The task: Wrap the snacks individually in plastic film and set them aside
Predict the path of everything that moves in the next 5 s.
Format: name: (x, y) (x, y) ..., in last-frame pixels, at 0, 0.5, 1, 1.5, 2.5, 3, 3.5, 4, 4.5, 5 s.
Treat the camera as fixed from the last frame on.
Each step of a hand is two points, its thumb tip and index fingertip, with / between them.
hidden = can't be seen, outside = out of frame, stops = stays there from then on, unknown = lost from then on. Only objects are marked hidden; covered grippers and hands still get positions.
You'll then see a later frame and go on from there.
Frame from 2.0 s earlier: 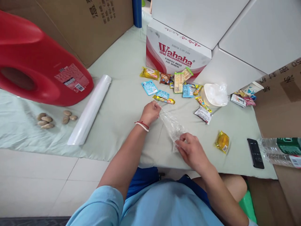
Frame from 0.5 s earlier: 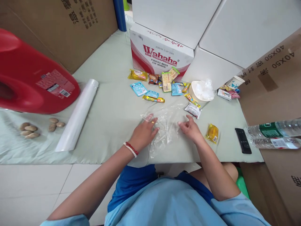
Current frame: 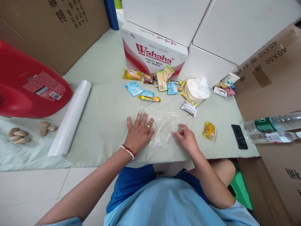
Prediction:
clear plastic film sheet: (164, 129) (167, 130) (164, 132) (169, 129) (158, 138) (164, 135) (163, 135) (159, 138) (158, 139) (163, 138)
pair of yellow snack sticks: (188, 99) (188, 99) (188, 99) (188, 99) (188, 99) (184, 88) (181, 84) (164, 125) (161, 120) (172, 119)
left hand: (153, 129)/(154, 121) (154, 129)/(155, 118) (155, 133)/(155, 122) (154, 118)/(155, 113) (154, 115)/(153, 109) (154, 115)/(153, 109) (154, 115)/(154, 109) (152, 113)/(153, 108) (152, 113)/(153, 108) (154, 113)/(153, 107)
right hand: (174, 131)/(178, 126) (184, 135)/(186, 128) (160, 134)/(157, 126) (142, 140)/(139, 129) (155, 134)/(151, 130) (185, 93)/(189, 93) (181, 89)/(184, 88) (168, 128)/(171, 127) (161, 127)/(164, 120) (173, 125)/(172, 117)

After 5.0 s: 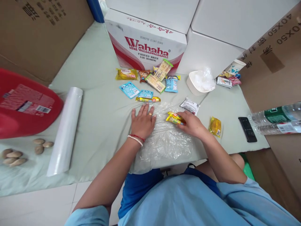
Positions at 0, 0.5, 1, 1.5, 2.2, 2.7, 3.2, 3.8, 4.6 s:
clear plastic film sheet: (166, 139) (166, 139) (166, 138) (165, 138) (164, 139) (166, 143) (168, 138) (166, 126) (162, 119)
pair of yellow snack sticks: (174, 118) (168, 126) stops
blue and yellow snack stick: (175, 77) (175, 77) (174, 79) (174, 121) (169, 125) stops
left hand: (155, 115)/(153, 107) (154, 115)/(153, 107) (154, 116)/(154, 108) (155, 116)/(154, 108) (153, 116)/(152, 110) (149, 164)/(150, 147) (152, 135)/(151, 124) (143, 123)/(148, 117) (141, 120)/(139, 128)
right hand: (176, 126)/(174, 116) (174, 105)/(172, 99) (180, 81)/(179, 80) (178, 125)/(178, 121) (175, 130)/(171, 127) (184, 155)/(180, 152) (189, 139)/(184, 139) (185, 119)/(183, 121) (178, 116)/(184, 119)

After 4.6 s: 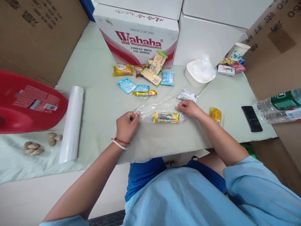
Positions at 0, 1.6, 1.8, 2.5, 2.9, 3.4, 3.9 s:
clear plastic film sheet: (159, 112) (149, 116) (156, 117) (165, 119) (174, 119) (162, 117) (161, 119)
pair of yellow snack sticks: (165, 118) (161, 117) (161, 117) (165, 119) (171, 119) (161, 117) (160, 119)
blue and yellow snack stick: (166, 117) (163, 116) (163, 116) (166, 119) (172, 119) (162, 117) (161, 119)
left hand: (138, 113)/(137, 120) (125, 107)/(131, 104) unknown
right hand: (176, 107)/(181, 110) (171, 123)/(162, 121) (171, 124)/(162, 122) (165, 123)/(161, 121) (181, 117)/(182, 114) (170, 119)/(171, 122) (169, 123)/(168, 126)

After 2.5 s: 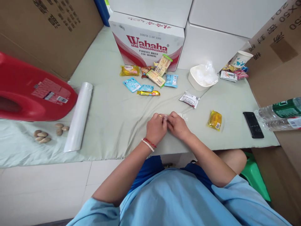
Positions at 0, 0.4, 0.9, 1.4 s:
clear plastic film sheet: (166, 119) (174, 119) (163, 116) (162, 118)
pair of yellow snack sticks: (166, 119) (172, 119) (162, 116) (161, 118)
blue and yellow snack stick: (166, 119) (173, 119) (163, 116) (162, 118)
left hand: (162, 120)/(164, 120) (165, 117)/(165, 120) (165, 118)/(158, 114) (164, 120)/(156, 114)
right hand: (166, 122)/(162, 121) (181, 118)/(183, 115) (171, 119)/(171, 122) (170, 122)/(169, 125)

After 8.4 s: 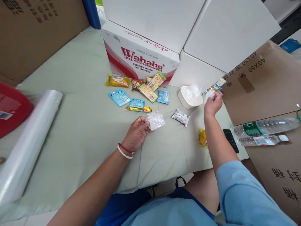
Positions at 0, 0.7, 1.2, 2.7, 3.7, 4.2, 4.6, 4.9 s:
crumpled clear plastic film: (156, 121) (158, 126) (159, 132) (165, 125) (166, 129) (156, 126) (161, 126) (165, 132)
left hand: (150, 122)/(145, 122) (156, 127)/(152, 126) (155, 126)/(152, 129) (155, 127)/(151, 129) (158, 126)/(154, 127) (153, 122)/(147, 122) (157, 126)/(153, 126) (159, 136)/(159, 134)
right hand: (209, 100)/(210, 96) (164, 123)/(164, 122) (168, 130)/(166, 130) (175, 127)/(175, 127) (183, 132)/(181, 131) (163, 140)/(161, 141) (177, 127)/(171, 133) (174, 123)/(174, 129)

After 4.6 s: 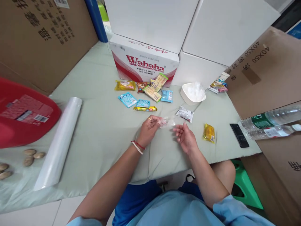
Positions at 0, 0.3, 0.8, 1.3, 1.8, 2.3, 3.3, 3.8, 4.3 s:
crumpled clear plastic film: (167, 123) (171, 128) (171, 128) (170, 130) (169, 125) (166, 126) (166, 128) (168, 128) (167, 126)
left hand: (163, 121)/(159, 122) (165, 131)/(165, 129) (168, 135)/(169, 124) (165, 126)/(168, 128) (163, 122)/(162, 124) (159, 118)/(165, 125) (157, 116)/(165, 121) (159, 117)/(165, 123) (159, 117)/(166, 121)
right hand: (182, 122)/(176, 128) (178, 118)/(179, 124) (172, 122)/(175, 127) (169, 130)/(172, 128) (172, 131)/(175, 133) (174, 124)/(178, 128) (174, 133)/(179, 137) (177, 134)/(181, 137) (177, 123)/(180, 128)

